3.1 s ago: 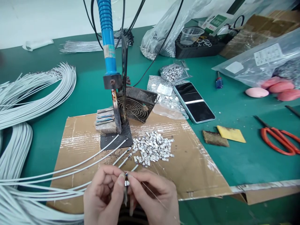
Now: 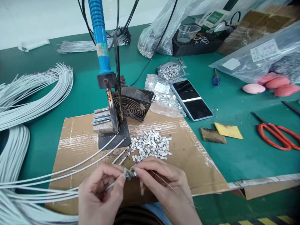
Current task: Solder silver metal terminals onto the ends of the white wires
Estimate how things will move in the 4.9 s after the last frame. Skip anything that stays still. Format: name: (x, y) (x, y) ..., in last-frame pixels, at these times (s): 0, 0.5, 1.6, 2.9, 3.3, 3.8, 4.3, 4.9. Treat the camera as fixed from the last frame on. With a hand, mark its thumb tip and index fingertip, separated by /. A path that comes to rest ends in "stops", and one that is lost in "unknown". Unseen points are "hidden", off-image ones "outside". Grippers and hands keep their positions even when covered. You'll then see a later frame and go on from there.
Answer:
white wire: (109, 187) (109, 185) (111, 186) (111, 172) (106, 160) (104, 153) (102, 149) (102, 147)
thin solder wire: (171, 187) (167, 191) (166, 195) (163, 183) (135, 152) (149, 159) (149, 156) (149, 155)
silver metal terminal: (134, 174) (130, 177) (130, 173) (130, 160) (123, 148) (120, 141) (118, 137) (118, 136)
left hand: (130, 174)/(123, 182) (130, 171)/(122, 179) (124, 171)/(125, 179) (125, 161)/(123, 169) (117, 149)/(118, 156) (114, 142)/(115, 147) (114, 138)/(113, 141) (114, 136)/(115, 138)
right hand: (133, 169)/(132, 171) (131, 174)/(127, 176) (132, 172)/(128, 175) (144, 157)/(131, 149) (142, 146)/(143, 162) (131, 145)/(134, 155) (129, 142)/(133, 152) (130, 141)/(133, 150)

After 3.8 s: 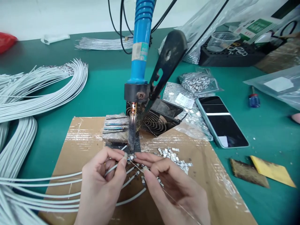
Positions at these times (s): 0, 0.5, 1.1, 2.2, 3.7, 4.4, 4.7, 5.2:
thin solder wire: (169, 196) (170, 192) stops
left hand: (124, 158)/(125, 165) (125, 154)/(125, 159) (125, 151)/(127, 156) (122, 151)/(125, 157) (127, 155)/(125, 160) (123, 153)/(125, 159) stops
right hand: (145, 167)/(148, 182) (143, 163)/(148, 178) (145, 162)/(148, 177) (143, 162)/(147, 177) (142, 159)/(146, 175) stops

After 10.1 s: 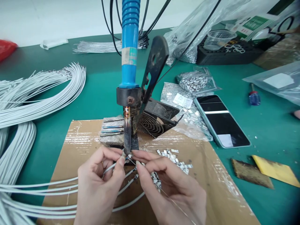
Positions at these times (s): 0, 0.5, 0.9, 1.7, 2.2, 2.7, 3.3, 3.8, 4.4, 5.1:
white wire: (108, 169) (108, 169) (108, 169) (108, 170) (109, 170) (109, 170) (108, 170) (108, 171) (108, 171) (112, 204)
thin solder wire: (169, 198) (169, 199) (168, 199) (169, 198) (167, 197) (167, 199) (167, 205) (167, 204) (169, 206) (178, 224)
silver metal terminal: (129, 156) (129, 157) (129, 157) (129, 158) (130, 158) (130, 158) (129, 159) (130, 158) (130, 158) (136, 188)
left hand: (121, 157)/(122, 163) (120, 156)/(123, 163) (121, 158)/(123, 164) (122, 157)/(123, 163) (121, 157)/(122, 164) (120, 157)/(123, 164) (120, 158)/(122, 163) (120, 157)/(123, 162) (121, 158)/(124, 163) (128, 189)/(128, 196)
right hand: (138, 164)/(141, 177) (138, 164)/(140, 177) (138, 164)/(140, 175) (137, 163)/(139, 177) (138, 164)/(139, 174) (137, 164)/(139, 174) (138, 165)/(137, 175) (136, 165)/(135, 172) (138, 164)/(138, 174) (143, 177)/(144, 198)

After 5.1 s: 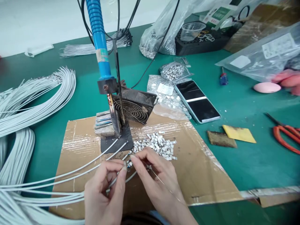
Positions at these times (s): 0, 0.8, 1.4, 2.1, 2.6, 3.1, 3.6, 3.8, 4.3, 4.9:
white wire: (112, 183) (100, 184) hidden hidden hidden hidden hidden hidden hidden hidden
white wire: (73, 172) (89, 166) (111, 196) (116, 190) (112, 188) (111, 190) (112, 192) (114, 192) (78, 199) (113, 188)
thin solder wire: (162, 181) (177, 202) (203, 202) (189, 197) (176, 184) (165, 187) (168, 190) (172, 195) (154, 205) (167, 193)
silver metal terminal: hidden hidden hidden (149, 167) (140, 170) (129, 174) (131, 178) (133, 180) (128, 178) (130, 172)
left hand: (123, 167)/(124, 172) (89, 162)/(87, 165) (125, 189)/(124, 200) (129, 179)/(133, 171) (131, 171)/(125, 176) (129, 172)/(126, 183) (134, 175)/(128, 185) (130, 177)/(127, 187) (131, 173)/(127, 179) (134, 173)/(127, 177)
right hand: (134, 154)/(137, 170) (143, 170)/(145, 185) (167, 166)/(158, 172) (154, 168)/(153, 171) (137, 168)/(141, 171) (130, 173)/(125, 175) (130, 177)/(128, 184) (133, 178)/(129, 187) (136, 179)/(126, 179) (134, 171)/(126, 171)

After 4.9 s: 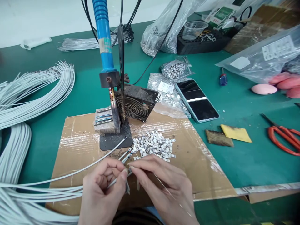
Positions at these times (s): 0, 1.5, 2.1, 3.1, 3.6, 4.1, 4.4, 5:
white wire: (112, 184) (112, 179) (107, 161) (106, 156) (106, 156) (105, 151) stops
thin solder wire: (166, 189) (166, 188) (150, 169) (148, 163) (149, 163) (149, 159) stops
silver metal terminal: (129, 169) (132, 167) (122, 147) (121, 140) stops
left hand: (134, 170)/(126, 174) (131, 168)/(125, 173) (120, 148)/(118, 156) (120, 142)/(118, 149) (118, 142)/(117, 148) (117, 139)/(116, 143) (116, 138)/(115, 142) (114, 139)/(115, 143)
right hand: (133, 167)/(126, 167) (139, 160)/(127, 157) (137, 152)/(138, 162) (135, 147)/(136, 158) (135, 146)/(135, 157) (133, 142)/(134, 153) stops

